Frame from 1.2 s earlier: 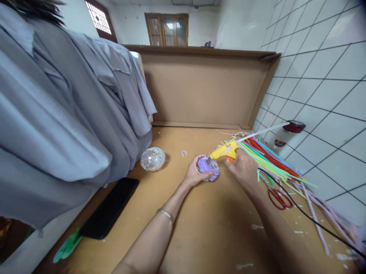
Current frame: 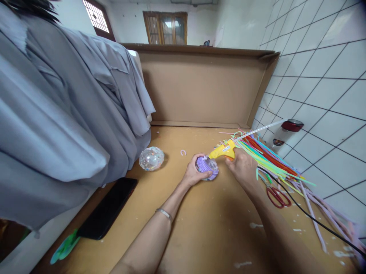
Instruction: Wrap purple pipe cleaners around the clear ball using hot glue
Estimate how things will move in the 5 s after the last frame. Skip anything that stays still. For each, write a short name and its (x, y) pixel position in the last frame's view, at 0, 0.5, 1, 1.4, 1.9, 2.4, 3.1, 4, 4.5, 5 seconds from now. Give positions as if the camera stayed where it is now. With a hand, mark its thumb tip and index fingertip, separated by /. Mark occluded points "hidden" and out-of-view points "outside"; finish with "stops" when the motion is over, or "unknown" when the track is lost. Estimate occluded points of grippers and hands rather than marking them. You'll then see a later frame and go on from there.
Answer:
yellow hot glue gun: (225, 150) (225, 150) (225, 150) (225, 150) (225, 150) (226, 150) (232, 161) hidden hidden (245, 172)
right hand: (229, 158)/(231, 154) (229, 158)/(231, 154) (230, 158)/(231, 154) (230, 158)/(231, 154) (230, 158)/(231, 154) (228, 157)/(231, 155) (233, 165)/(239, 165) (222, 164)/(219, 166) (220, 166)/(215, 167) (217, 167)/(211, 168)

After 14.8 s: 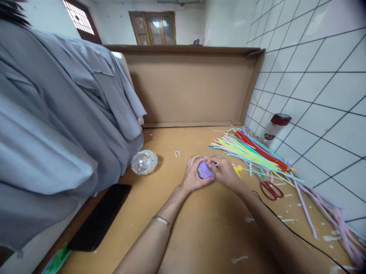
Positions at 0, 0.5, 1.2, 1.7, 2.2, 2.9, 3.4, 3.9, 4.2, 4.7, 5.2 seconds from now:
clear ball wrapped in purple pipe cleaners: (206, 170) (207, 169) (203, 169) (202, 168) (199, 167) (203, 171) (205, 172) (205, 171) (204, 171) (203, 170) (199, 166)
yellow hot glue gun: (237, 170) (237, 170) (237, 170) (237, 170) (237, 170) (237, 170) (237, 170) (237, 170) (237, 170) (237, 170) (228, 165)
left hand: (214, 179)/(207, 161) (216, 181)/(207, 161) (210, 175)/(205, 160) (209, 174)/(204, 160) (202, 168)/(196, 157) (208, 176)/(204, 161) (209, 177)/(207, 162) (209, 177)/(207, 162) (209, 177)/(207, 162) (208, 173)/(203, 160) (201, 167)/(195, 156)
right hand: (211, 166)/(207, 167) (211, 165)/(207, 166) (208, 165)/(202, 164) (209, 164)/(203, 162) (213, 160)/(211, 164) (206, 165)/(203, 162) (208, 160)/(210, 169) (207, 162)/(206, 167) (207, 163)/(206, 169) (224, 151)/(225, 156) (228, 168)/(237, 168)

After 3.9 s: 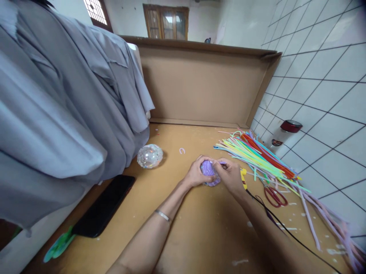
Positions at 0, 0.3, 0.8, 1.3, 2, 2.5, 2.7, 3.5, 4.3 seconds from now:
clear ball wrapped in purple pipe cleaners: (210, 171) (210, 171) (209, 170) (204, 166) (204, 166) (205, 168) stops
yellow hot glue gun: (243, 174) (243, 174) (243, 174) (233, 167) (237, 149) (232, 152) (230, 152) (227, 153) (226, 153)
left hand: (214, 178)/(213, 162) (214, 177)/(213, 163) (213, 174)/(208, 160) (207, 167)/(201, 156) (207, 167)/(201, 156) (210, 169)/(203, 157) (210, 170)/(204, 157) stops
right hand: (214, 162)/(212, 167) (214, 163)/(213, 169) (232, 153)/(232, 158) (232, 170)/(241, 172) (235, 153)/(239, 157) (232, 159)/(238, 158) (231, 160)/(235, 159) (229, 160)/(233, 160) (229, 160)/(232, 159)

